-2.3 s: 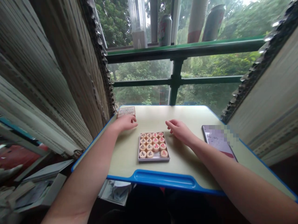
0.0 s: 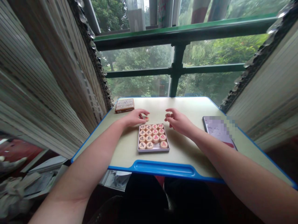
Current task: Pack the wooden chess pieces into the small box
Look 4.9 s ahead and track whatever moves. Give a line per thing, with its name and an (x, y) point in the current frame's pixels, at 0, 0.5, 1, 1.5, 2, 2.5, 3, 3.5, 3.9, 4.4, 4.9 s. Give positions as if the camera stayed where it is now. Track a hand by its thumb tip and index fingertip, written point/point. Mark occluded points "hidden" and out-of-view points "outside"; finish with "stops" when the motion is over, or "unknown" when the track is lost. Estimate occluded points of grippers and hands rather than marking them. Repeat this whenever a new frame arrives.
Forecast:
round wooden chess piece with red character: (168, 116) (162, 123) (160, 126) (161, 124) (162, 125) (163, 125) (160, 125) (159, 119) (160, 121) (161, 120) (159, 142)
left hand: (147, 121)/(149, 115) (147, 121)/(149, 116) (147, 121)/(149, 113) (147, 122)/(148, 118) (147, 122)/(147, 119) (148, 121)/(148, 115) (157, 128)/(158, 129) (159, 120)/(158, 124) (159, 121)/(160, 125) (159, 120)/(158, 123) (151, 112)/(146, 119)
right hand: (167, 118)/(164, 112) (160, 123)/(160, 120) (159, 126)/(158, 125) (160, 124)/(160, 123) (161, 126)/(161, 125) (163, 128)/(161, 125) (159, 128)/(157, 124) (159, 126)/(159, 119) (160, 124)/(159, 121) (160, 125)/(159, 120) (163, 151)/(158, 146)

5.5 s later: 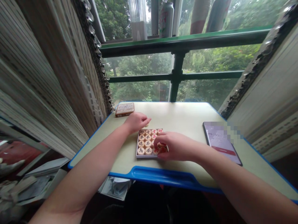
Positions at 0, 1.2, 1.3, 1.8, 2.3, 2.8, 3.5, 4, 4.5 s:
right hand: (161, 156)/(157, 151) (162, 152)/(157, 155) (162, 153)/(157, 156) (158, 151)/(160, 155) (156, 150)/(162, 153) (163, 148)/(162, 149) (165, 151)/(165, 151) (160, 150)/(161, 153) (158, 149)/(161, 152)

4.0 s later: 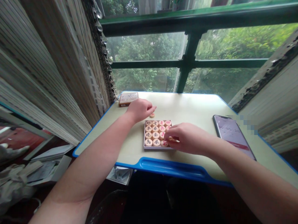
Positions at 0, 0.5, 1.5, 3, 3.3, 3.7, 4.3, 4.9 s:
round wooden chess piece with red character: (152, 115) (152, 115) (152, 115) (148, 110) (156, 109) (163, 115) (165, 115) (166, 116)
left hand: (156, 107)/(149, 113) (155, 106)/(148, 112) (149, 111)/(152, 109) (151, 113)/(150, 111) (159, 112)/(160, 104) (164, 120)/(166, 113) (167, 119)/(168, 113) (167, 122)/(167, 120)
right hand: (170, 142)/(170, 144) (168, 141)/(170, 144) (165, 140)/(168, 144) (173, 118)/(175, 123) (173, 119)/(176, 125) (170, 120)/(173, 124) (169, 121)/(167, 119) (170, 120)/(167, 119)

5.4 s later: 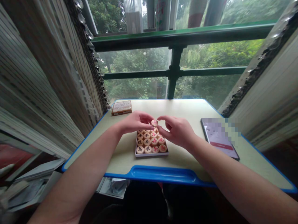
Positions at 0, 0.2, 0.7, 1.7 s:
round wooden chess piece with red character: (155, 123) (154, 123) (155, 126) (158, 143)
left hand: (155, 129)/(157, 124) (155, 129)/(156, 125) (155, 131)/(157, 126) (154, 131)/(155, 130)
right hand: (158, 126)/(158, 122) (157, 127)/(157, 122) (156, 130)/(155, 124) (159, 151)/(158, 149)

